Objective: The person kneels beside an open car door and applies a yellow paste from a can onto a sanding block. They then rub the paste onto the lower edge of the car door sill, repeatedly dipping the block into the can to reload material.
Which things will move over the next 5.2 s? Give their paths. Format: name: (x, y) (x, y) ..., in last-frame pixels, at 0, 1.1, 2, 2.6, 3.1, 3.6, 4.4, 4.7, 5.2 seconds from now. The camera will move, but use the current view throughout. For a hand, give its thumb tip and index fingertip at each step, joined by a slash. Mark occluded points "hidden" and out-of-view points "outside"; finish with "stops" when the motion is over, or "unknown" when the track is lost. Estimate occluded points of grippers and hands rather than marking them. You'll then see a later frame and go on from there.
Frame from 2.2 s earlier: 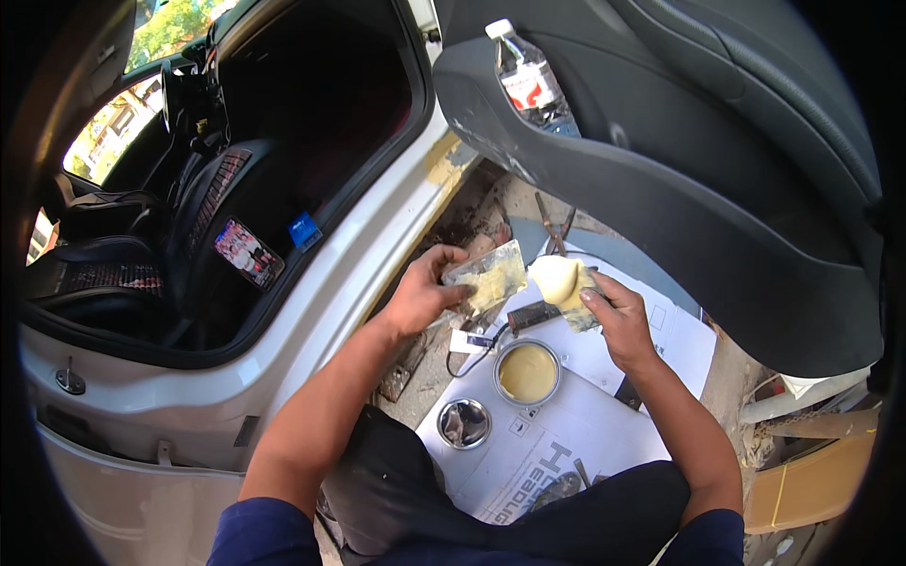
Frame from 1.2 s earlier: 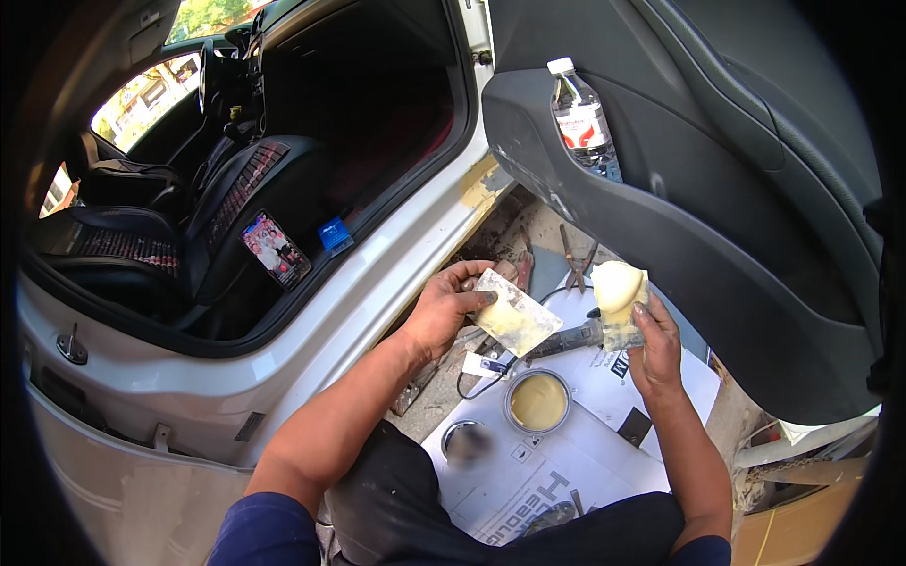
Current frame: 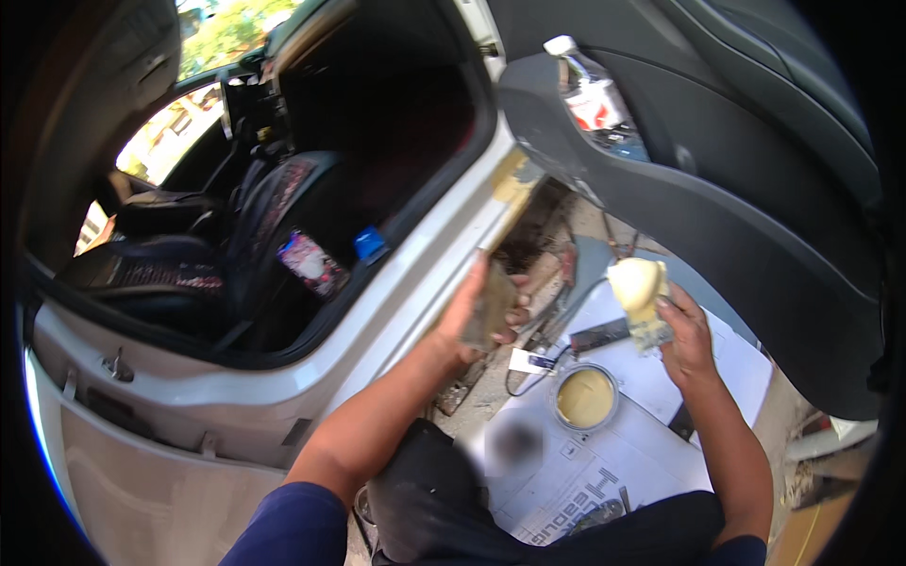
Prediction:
metal putty scraper: (488, 307) (541, 348) (578, 330) (569, 312) (568, 311) (570, 298) (581, 303) (583, 290) (513, 275)
metal putty scraper: (643, 303) (658, 303) (622, 287) (614, 298) (614, 295) (625, 310) (598, 339) (595, 325) (603, 305)
left hand: (478, 253)/(529, 282) (551, 337)/(548, 322) (568, 324)/(570, 307) (560, 307)/(564, 290) (557, 305)/(562, 290) (552, 293)/(557, 279) (559, 310)/(566, 292) (563, 313)/(571, 302) (487, 273)/(506, 268)
right hand: (662, 301)/(652, 278) (674, 299)/(664, 275) (638, 306)/(630, 281) (628, 319)/(619, 296) (637, 316)/(619, 290) (645, 324)/(631, 299) (601, 323)/(597, 319) (601, 313)/(600, 306) (607, 308)/(609, 266)

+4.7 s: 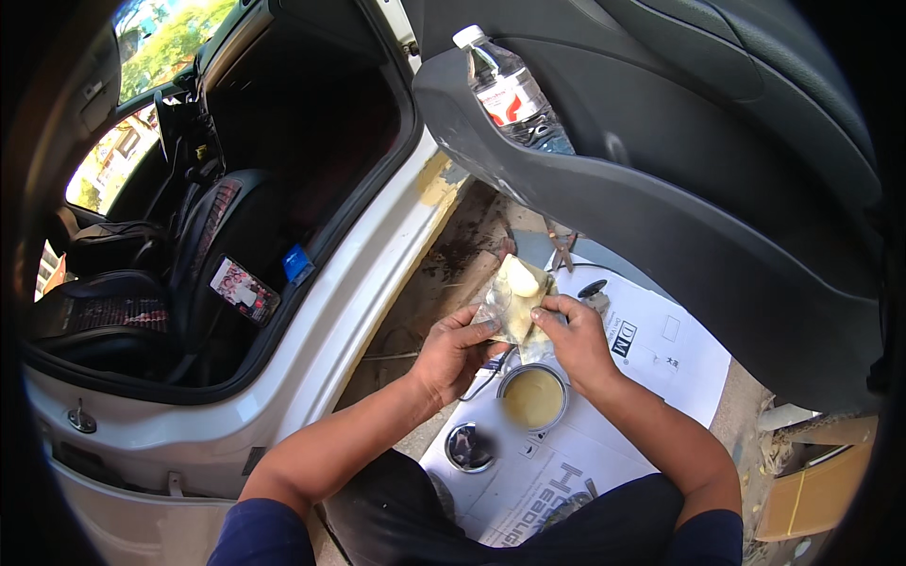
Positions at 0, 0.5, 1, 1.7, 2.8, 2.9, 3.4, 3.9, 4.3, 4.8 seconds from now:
metal putty scraper: (511, 294) (432, 288) (331, 398) (313, 413) (339, 407) (325, 415) (233, 458) (221, 460) (242, 420) (246, 412)
metal putty scraper: (529, 328) (534, 307) (384, 333) (360, 377) (313, 356) (293, 368) (197, 413) (187, 424) (202, 386) (205, 379)
white hardener tube: (488, 364) (488, 364) hidden hidden hidden hidden (485, 363) (470, 355) (440, 292) (447, 323)
left hand: (492, 320)/(501, 307) (404, 291)/(426, 281) (300, 403)/(315, 377) (280, 417)/(289, 393) (290, 416)/(315, 392) (286, 418)/(306, 397) (199, 475)/(214, 445) (192, 476)/(203, 445) (212, 431)/(229, 399) (216, 423)/(234, 389)
right hand: (534, 315)/(533, 307) (539, 311)/(538, 266) (399, 340)/(389, 318) (381, 398)/(346, 380) (361, 341)/(347, 344) (363, 336)/(349, 348) (504, 354)/(484, 367) (487, 351)/(474, 357) (449, 303)/(435, 290) (455, 319)/(443, 303)

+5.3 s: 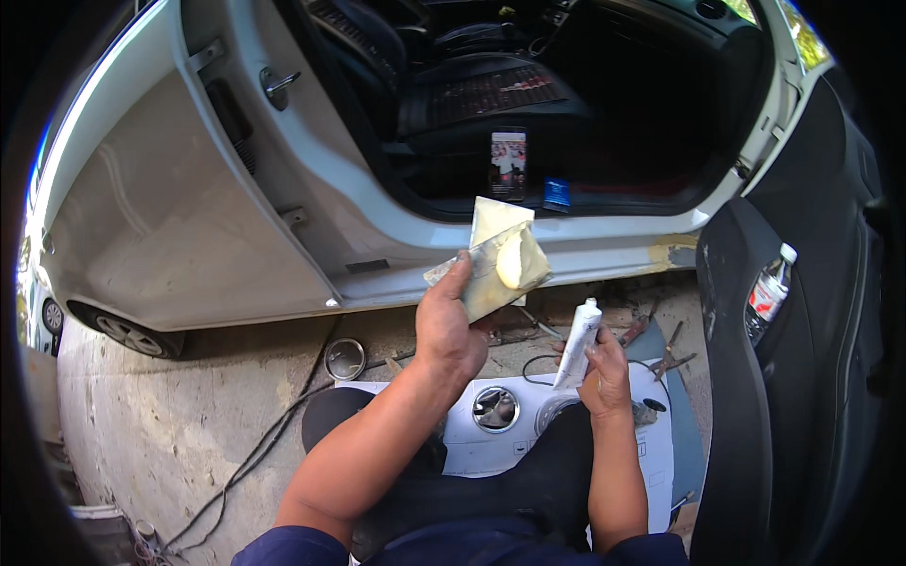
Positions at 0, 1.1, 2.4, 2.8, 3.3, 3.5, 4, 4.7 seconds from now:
metal putty scraper: (491, 275) (531, 311) (514, 312) (537, 332) (554, 372) (538, 333) (542, 325) (550, 309)
metal putty scraper: (500, 224) (556, 269) (535, 270) (565, 287) (589, 332) (625, 351) (569, 358) (544, 365)
white hardener tube: (578, 345) (593, 374) (608, 447) hidden hidden hidden hidden hidden
left hand: (460, 252)/(479, 251) (518, 290)/(524, 286) (490, 282)/(512, 283) (511, 297)/(531, 300) (546, 339)/(557, 345) (525, 311)/(537, 314) (517, 306)/(534, 304) (527, 297)/(536, 302)
right hand: (587, 346)/(579, 321) (591, 360)/(589, 362) (603, 447)/(610, 446) (630, 383)/(623, 368) (606, 349)/(592, 337) (638, 364)/(630, 352) (563, 387)/(555, 358) (554, 390)/(549, 362)

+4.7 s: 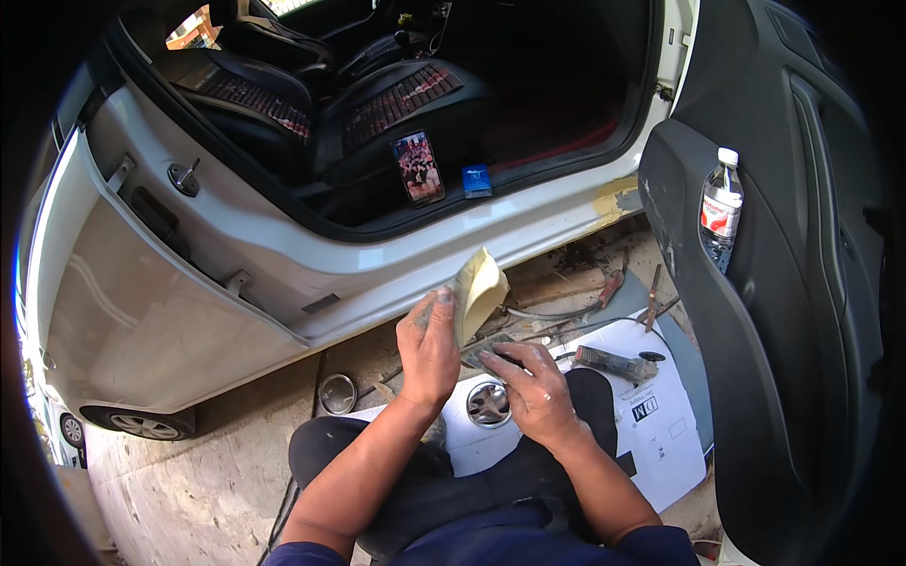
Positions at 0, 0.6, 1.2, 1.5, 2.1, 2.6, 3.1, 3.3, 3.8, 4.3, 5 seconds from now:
metal putty scraper: (476, 297) (480, 317) (481, 312) (460, 284) (460, 286) (486, 310) (489, 302) (470, 294) (496, 299) (493, 308) (480, 300)
metal putty scraper: (490, 352) (550, 318) (544, 301) (489, 341) (488, 343) (556, 287) (554, 289) (509, 320) (508, 324) (579, 268) (521, 307)
left hand: (444, 293)/(463, 293) (446, 297)/(468, 284) (447, 295)/(466, 282) (421, 281)/(444, 274) (429, 285)/(452, 280) (447, 290)/(470, 279) (452, 289)/(471, 281) (430, 286)/(451, 278) (479, 303)/(483, 290) (447, 290)/(467, 280) (442, 287)/(462, 281)
right hand: (511, 374)/(492, 349) (541, 334)/(542, 294) (544, 337)/(527, 307) (520, 366)/(499, 344) (519, 360)/(497, 332) (556, 316)/(558, 271) (558, 318)/(547, 284) (520, 353)/(493, 329) (521, 350)/(508, 319) (592, 299)/(587, 260) (520, 347)/(494, 319)

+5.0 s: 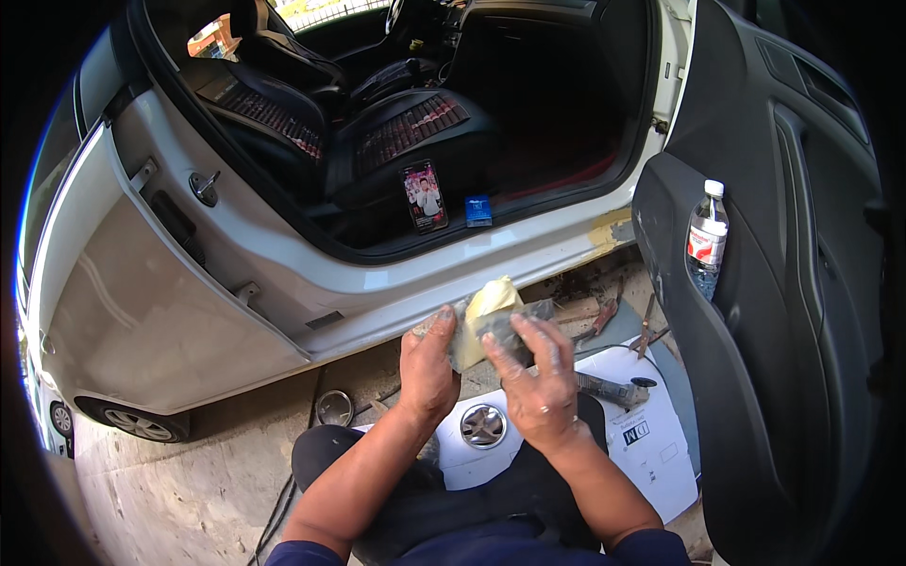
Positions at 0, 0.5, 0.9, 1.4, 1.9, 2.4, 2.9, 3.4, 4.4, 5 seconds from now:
metal putty scraper: (478, 323) (491, 317) (477, 317) (477, 327) (466, 303) (509, 331) (482, 305) (480, 324) (478, 302) (494, 328)
metal putty scraper: (515, 330) (502, 332) (571, 314) (540, 332) (482, 367) (550, 326) (488, 359) (542, 327) (490, 341) (564, 291)
left hand: (443, 309)/(462, 304) (473, 323)/(478, 312) (440, 307)/(461, 304) (439, 306)/(463, 302) (426, 298)/(451, 295) (500, 339)/(504, 323) (452, 306)/(463, 300) (439, 305)/(457, 301) (455, 312)/(463, 298) (448, 306)/(472, 302)
right hand: (513, 367)/(491, 340) (519, 362)/(507, 332) (576, 342)/(573, 309) (546, 351)/(544, 319) (512, 382)/(495, 357) (565, 337)/(553, 315) (516, 373)/(505, 347) (538, 339)/(539, 304) (500, 373)/(480, 349) (567, 321)/(572, 276)

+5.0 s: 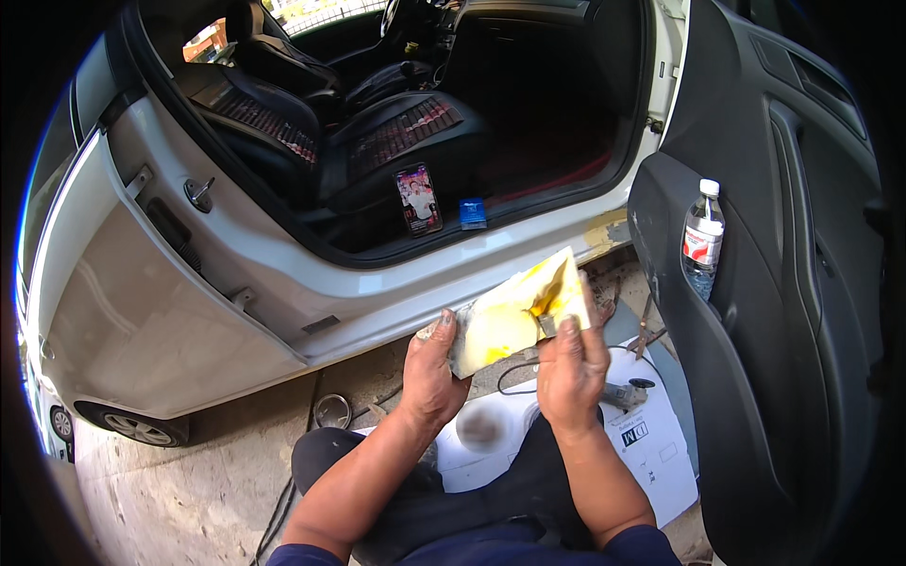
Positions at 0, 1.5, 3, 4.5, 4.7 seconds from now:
metal putty scraper: (488, 331) (489, 326) (485, 317) (484, 310) (470, 306)
metal putty scraper: (558, 294) (574, 294) (577, 294) (489, 359) (562, 313)
right hand: (560, 324)/(566, 279) (585, 323)/(588, 281) (580, 325)/(584, 286) (504, 376)/(489, 353) (575, 337)/(573, 304)

